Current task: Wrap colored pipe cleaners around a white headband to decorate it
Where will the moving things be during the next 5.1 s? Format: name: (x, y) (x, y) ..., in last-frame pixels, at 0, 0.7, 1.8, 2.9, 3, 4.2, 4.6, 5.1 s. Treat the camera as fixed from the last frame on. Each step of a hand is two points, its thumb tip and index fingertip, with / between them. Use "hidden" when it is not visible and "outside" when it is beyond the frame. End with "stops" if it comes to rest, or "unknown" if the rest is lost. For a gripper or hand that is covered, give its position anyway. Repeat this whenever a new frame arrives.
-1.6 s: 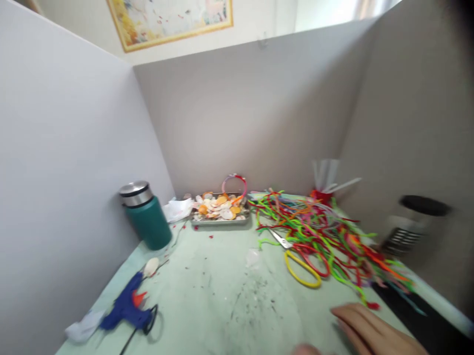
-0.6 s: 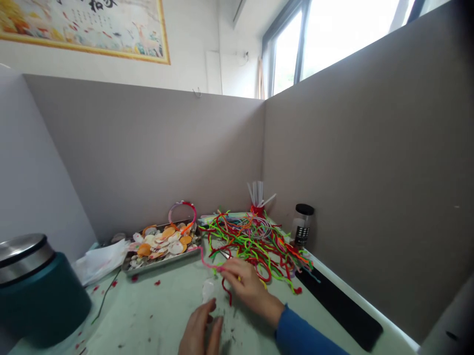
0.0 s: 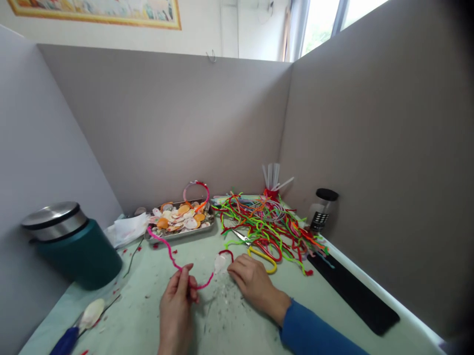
pink pipe cleaner: (174, 262) (238, 255) (238, 257) (248, 264) (248, 264) hidden hidden hidden
dark red pipe cleaner: (230, 256) (231, 270) stops
bunch of colored pipe cleaners: (267, 225) (267, 225) (267, 222) (315, 180) (318, 175) (245, 209) (247, 215) (247, 215)
left hand: (191, 268)/(194, 266) (228, 283)/(234, 288) (226, 283)/(230, 289) (226, 285)/(229, 293) (227, 285)/(229, 293) unknown
right hand: (230, 272)/(227, 275) (233, 253)/(228, 266) (267, 227)/(268, 228) (292, 184)/(291, 187) (291, 180)/(289, 183) (263, 195)/(261, 195) unknown

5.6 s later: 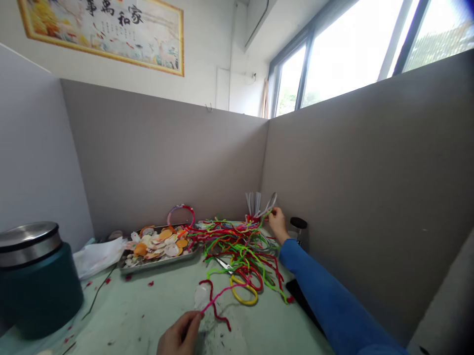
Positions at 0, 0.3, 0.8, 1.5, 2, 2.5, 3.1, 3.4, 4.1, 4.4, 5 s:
pink pipe cleaner: (226, 290) (224, 290) (224, 291) (203, 271) (216, 276) (193, 277) (191, 268) (200, 272) (230, 291) (229, 275) (227, 278)
white headband: (273, 200) (265, 191) (252, 185) (187, 280) (182, 294) (181, 290) (180, 288) (192, 293) (184, 286) (205, 286) (201, 301)
dark red pipe cleaner: (213, 303) (213, 303) (213, 303) (213, 303) (231, 305) (205, 308) hidden hidden hidden hidden hidden
left hand: (202, 315)/(203, 320) (202, 315)/(203, 321) (201, 313)/(203, 322) (174, 299)/(188, 310) (162, 301)/(181, 313) (166, 301)/(180, 313) (167, 300)/(179, 314) (181, 302)/(187, 326) (172, 302)/(185, 308) (180, 306)/(177, 297) (206, 321)/(222, 315)
right hand: (269, 212)/(268, 209) (272, 202)/(270, 193) (261, 194)/(259, 193) (209, 288)/(208, 293) (221, 288)/(219, 289) (215, 287)/(209, 287) (221, 267)/(215, 257) (189, 306)/(185, 296) (204, 288)/(198, 299) (215, 274)/(209, 285) (206, 289)/(204, 301)

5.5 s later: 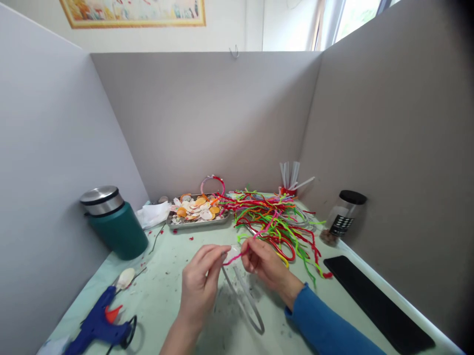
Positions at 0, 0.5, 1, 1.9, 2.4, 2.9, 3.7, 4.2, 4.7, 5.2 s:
pink pipe cleaner: (258, 235) (244, 249) (309, 229) (435, 278) (285, 246) (270, 257) (268, 239) (265, 236) (264, 233) (266, 237)
white headband: (243, 299) (230, 294) (188, 283) outside (237, 305) (237, 296) (236, 291) (234, 292) (233, 294) (232, 297)
left hand: (223, 258)/(232, 250) (225, 253)/(229, 251) (199, 249)/(201, 243) (180, 261)/(188, 252) (250, 264)/(249, 270) (230, 253)/(232, 252) (227, 252)/(228, 254) (228, 252)/(229, 251) (227, 255)/(229, 253) (228, 256)/(231, 256)
right hand: (249, 239)/(242, 254) (239, 253)/(238, 274) (293, 235)/(285, 246) (400, 271)/(380, 276) (263, 247)/(254, 249) (246, 261)/(239, 261) (232, 255)/(234, 258) stops

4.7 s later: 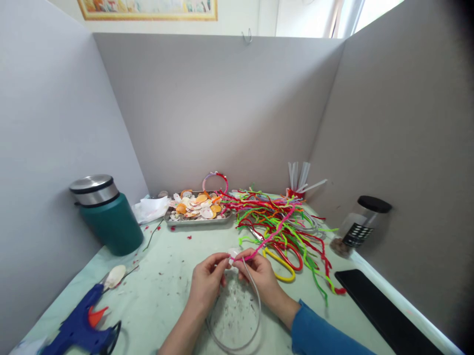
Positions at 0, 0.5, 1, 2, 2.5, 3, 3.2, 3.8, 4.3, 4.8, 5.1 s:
pink pipe cleaner: (272, 238) (273, 242) (273, 241) (248, 239) (240, 234) (241, 241) stops
white headband: (234, 306) (232, 309) (233, 312) (233, 316) (231, 313) (233, 314) (234, 315) (235, 314) (235, 314) (237, 312) (236, 309)
left hand: (229, 259)/(230, 257) (230, 261)/(233, 260) (230, 256)/(229, 263) (234, 267)/(240, 269) (232, 259)/(235, 264) (234, 265)/(236, 276) (234, 266)/(236, 267) (230, 264)/(236, 259) (234, 264)/(236, 263) stops
right hand: (236, 261)/(237, 261) (235, 262)/(237, 260) (236, 263)/(235, 265) (236, 262)/(237, 264) (234, 267)/(233, 260) (237, 262)/(234, 266) (238, 262)/(236, 265) (237, 262)/(234, 264) (239, 261)/(235, 263) (237, 256)/(232, 271) (234, 255)/(235, 267)

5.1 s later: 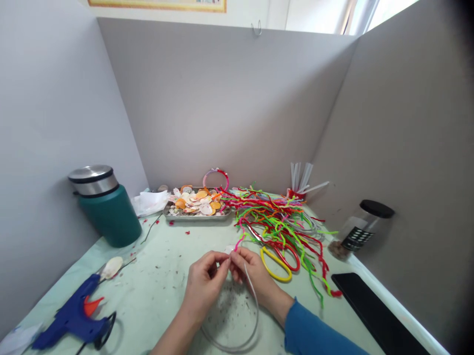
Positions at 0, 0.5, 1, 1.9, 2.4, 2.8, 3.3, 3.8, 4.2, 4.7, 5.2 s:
pink pipe cleaner: (241, 240) (236, 231) (261, 238) (266, 241) (269, 242) (275, 246) (269, 241) (265, 237) (258, 228) (249, 225) (240, 229)
left hand: (229, 262)/(232, 264) (236, 268)/(239, 272) (225, 258)/(227, 259) (226, 258)/(227, 256) (227, 259)/(228, 262) (225, 258)/(229, 258) (225, 260)/(230, 259) (225, 263)/(232, 260) (225, 263)/(231, 258) (227, 265)/(233, 262) (227, 260)/(232, 267)
right hand: (231, 253)/(232, 265) (241, 240)/(234, 235) (232, 261)/(230, 262) (231, 260)/(231, 262) (231, 260)/(231, 263) (230, 261)/(230, 263) (231, 261)/(231, 264) (231, 261)/(230, 266) (232, 262)/(232, 267) (235, 262)/(231, 265) (234, 262)/(229, 263)

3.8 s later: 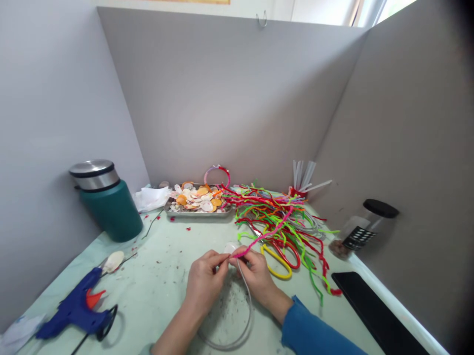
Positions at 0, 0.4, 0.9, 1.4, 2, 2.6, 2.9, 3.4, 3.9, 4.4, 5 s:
pink pipe cleaner: (267, 235) (259, 225) (251, 222) (241, 227) (229, 222) (230, 224) (231, 222) (227, 224) (235, 225) (240, 227) (247, 241)
left hand: (226, 260)/(233, 257) (226, 259)/(232, 255) (228, 261)/(233, 258) (228, 257)/(233, 264) (227, 256)/(229, 266) (228, 255)/(229, 268) (227, 258)/(228, 253) (226, 260)/(233, 254) (228, 260)/(234, 258) (225, 258)/(231, 254) (225, 250)/(225, 250)
right hand: (232, 258)/(230, 262) (233, 258)/(233, 264) (236, 258)/(231, 262) (235, 259)/(230, 259) (234, 258)/(230, 260) (235, 258)/(231, 262) (235, 256)/(231, 259) (235, 256)/(232, 258) (237, 256)/(234, 259) (232, 264)/(229, 255) (234, 254)/(229, 250)

